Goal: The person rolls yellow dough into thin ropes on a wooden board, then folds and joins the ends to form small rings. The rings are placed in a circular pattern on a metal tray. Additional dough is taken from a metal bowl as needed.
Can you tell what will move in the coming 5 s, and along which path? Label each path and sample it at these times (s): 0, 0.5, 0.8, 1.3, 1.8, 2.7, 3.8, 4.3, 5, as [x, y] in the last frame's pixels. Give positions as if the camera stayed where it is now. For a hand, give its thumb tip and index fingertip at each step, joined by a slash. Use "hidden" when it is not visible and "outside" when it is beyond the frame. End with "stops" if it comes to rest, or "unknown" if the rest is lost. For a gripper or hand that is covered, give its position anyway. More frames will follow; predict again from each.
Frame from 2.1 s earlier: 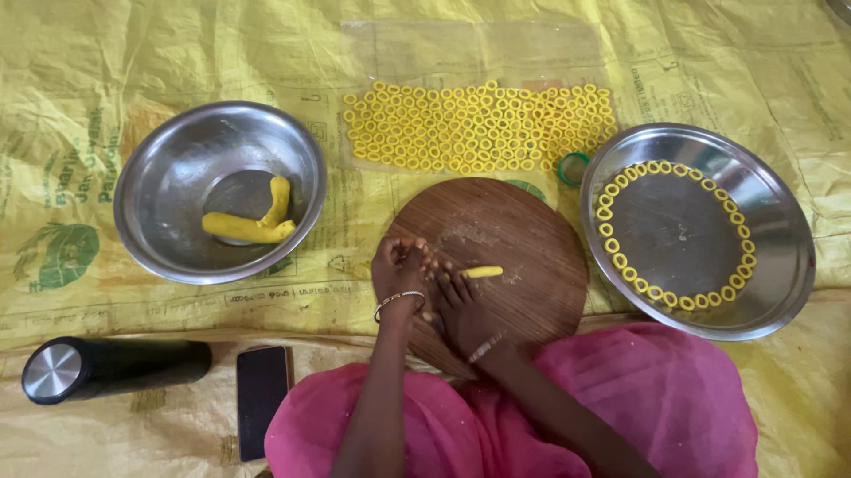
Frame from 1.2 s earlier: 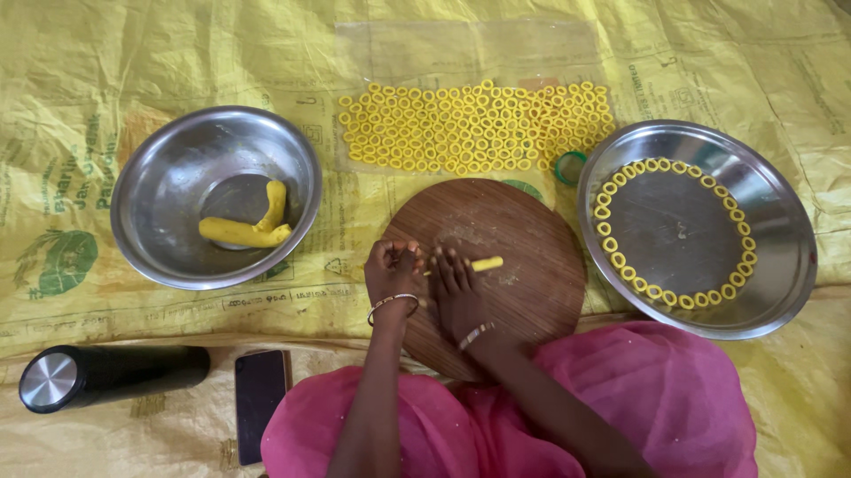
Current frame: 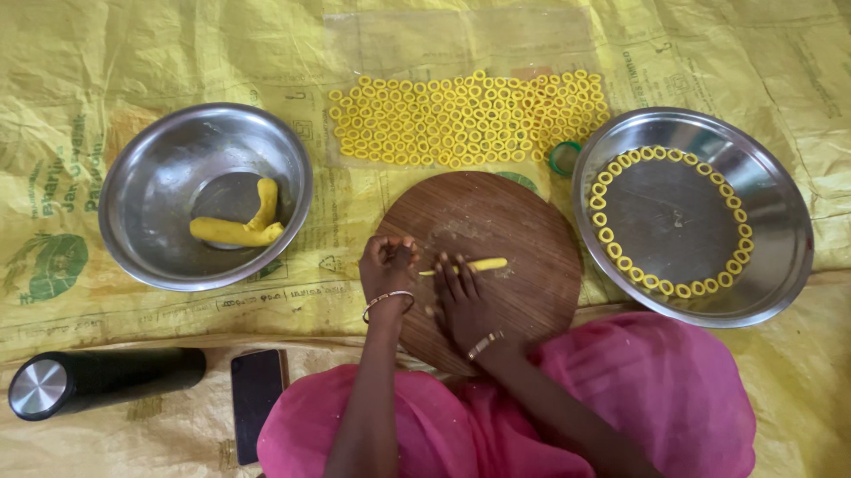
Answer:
right hand: [433, 308]/[441, 266] [429, 292]/[442, 250] [434, 296]/[441, 255] [439, 306]/[451, 265] [449, 324]/[458, 280] [443, 272]/[458, 234] [449, 268]/[465, 229] [455, 275]/[472, 236] [459, 276]/[474, 238]

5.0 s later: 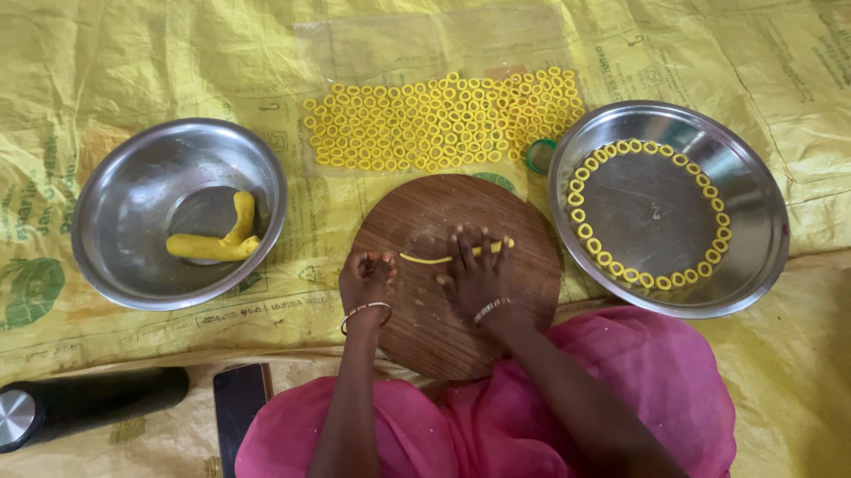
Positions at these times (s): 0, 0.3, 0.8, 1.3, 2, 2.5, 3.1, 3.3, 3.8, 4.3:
yellow dough rope: [463, 255] [466, 265] [464, 256] [462, 243] [465, 247] [469, 242] [483, 246] stops
left hand: [388, 254]/[381, 257] [392, 255]/[384, 256] [390, 254]/[383, 257] [388, 255]/[382, 257] [386, 252]/[385, 257] [383, 258]/[385, 260] [425, 260]/[424, 246] [438, 257]/[433, 253] [432, 256]/[421, 259] [446, 255]/[445, 254]
right hand: [441, 275]/[454, 237] [454, 301]/[463, 259] [459, 275]/[455, 240] [450, 256]/[460, 218] [455, 264]/[470, 226] [459, 254]/[475, 216] [492, 282]/[489, 249] [467, 287]/[465, 264] [462, 274]/[457, 266] [476, 270]/[470, 265]

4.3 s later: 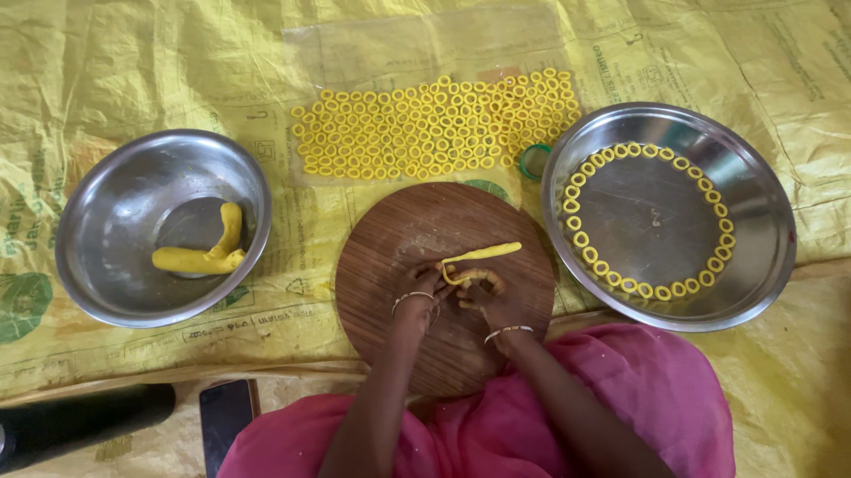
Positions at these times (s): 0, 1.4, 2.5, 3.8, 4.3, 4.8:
yellow dough rope: [476, 254] [488, 255] [496, 252] stops
small yellow dough ring: hidden [446, 279] [440, 282] [450, 283] [449, 277] [466, 269]
left hand: [439, 264]/[439, 262] [444, 271]/[443, 268] [433, 267]/[432, 265] [439, 275]/[441, 266] [440, 272]/[438, 258] [470, 283]/[449, 249]
right hand: [468, 281]/[462, 275] [466, 270]/[456, 256] [449, 283]/[447, 269] [462, 274]/[456, 262] [464, 269]/[458, 259] [473, 272]/[474, 256]

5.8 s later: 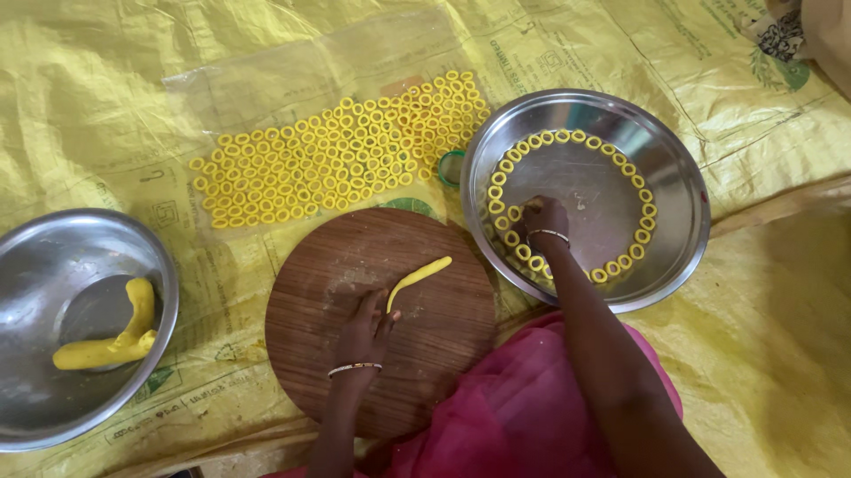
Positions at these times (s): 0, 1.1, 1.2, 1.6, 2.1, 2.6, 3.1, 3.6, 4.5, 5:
yellow dough rope: [418, 275] [400, 280] [394, 286] [359, 337] [372, 308] [376, 321] [380, 325] [380, 321] [384, 322] [386, 314]
small yellow dough ring: [515, 214] [502, 225] stops
left hand: [399, 312]/[384, 289] [316, 342]/[310, 325] [319, 340]/[314, 322] [317, 330]/[308, 312] [320, 322]/[312, 309] stops
right hand: [526, 210]/[526, 204] [411, 283]/[403, 265] [406, 289]/[395, 271] [376, 335]/[368, 315] [358, 333]/[350, 290] [369, 361]/[365, 313] [379, 374]/[380, 321] [380, 354]/[377, 310] [382, 365]/[390, 313] [386, 352]/[390, 301]

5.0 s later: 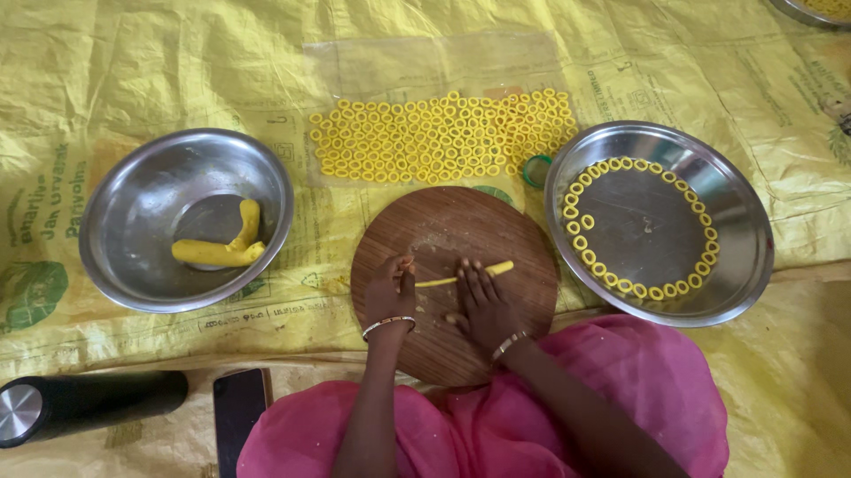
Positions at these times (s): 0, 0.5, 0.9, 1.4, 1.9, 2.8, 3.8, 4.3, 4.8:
yellow dough rope: [467, 276] [468, 275] [471, 282] [465, 264] [480, 276] [474, 274] [483, 273] stops
small yellow dough ring: hidden hidden hidden hidden hidden hidden [444, 288] [443, 284] [431, 275]
left hand: [410, 269]/[408, 257] [412, 269]/[410, 258] [413, 268]/[409, 258] [407, 271]/[405, 262] [434, 287]/[431, 276] [437, 279]/[435, 282] [444, 285]/[440, 283] [439, 288]/[435, 271] [428, 272]/[424, 268]
right hand: [450, 316]/[463, 271] [452, 300]/[464, 259] [459, 322]/[469, 277] [450, 285]/[461, 244] [504, 280]/[496, 262] [459, 295]/[452, 289] [458, 283]/[454, 273] [458, 289]/[451, 276] [455, 292]/[452, 275]

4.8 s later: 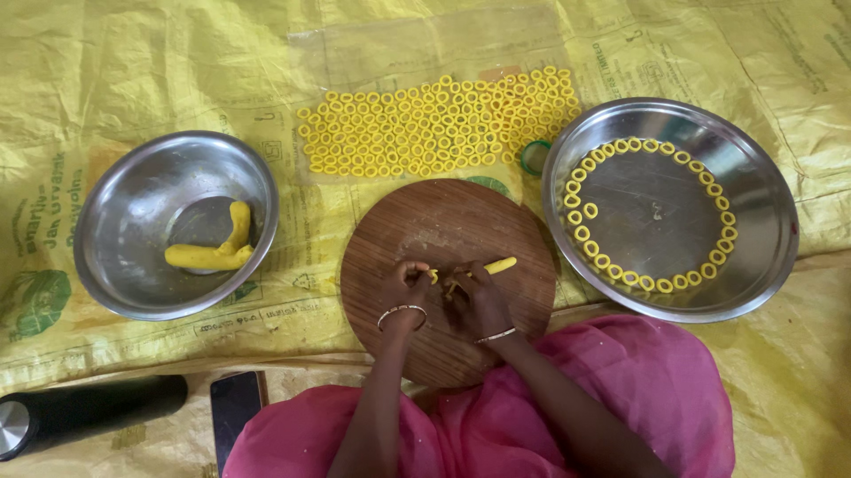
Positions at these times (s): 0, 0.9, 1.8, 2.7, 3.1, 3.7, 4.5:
small yellow dough ring: [433, 275] [438, 279] [441, 279] [454, 284] [453, 283] [454, 283] [461, 267]
left hand: [430, 273]/[426, 268] [432, 274]/[430, 268] [435, 270]/[437, 268] [451, 282]/[447, 268] [445, 276]/[447, 268] [444, 279]/[446, 269] [450, 279]/[439, 256]
right hand: [454, 295]/[450, 277] [475, 279]/[476, 266] [459, 284]/[457, 272] [466, 276]/[460, 272] [465, 278]/[459, 273] [464, 280]/[459, 272] [470, 272]/[473, 261]

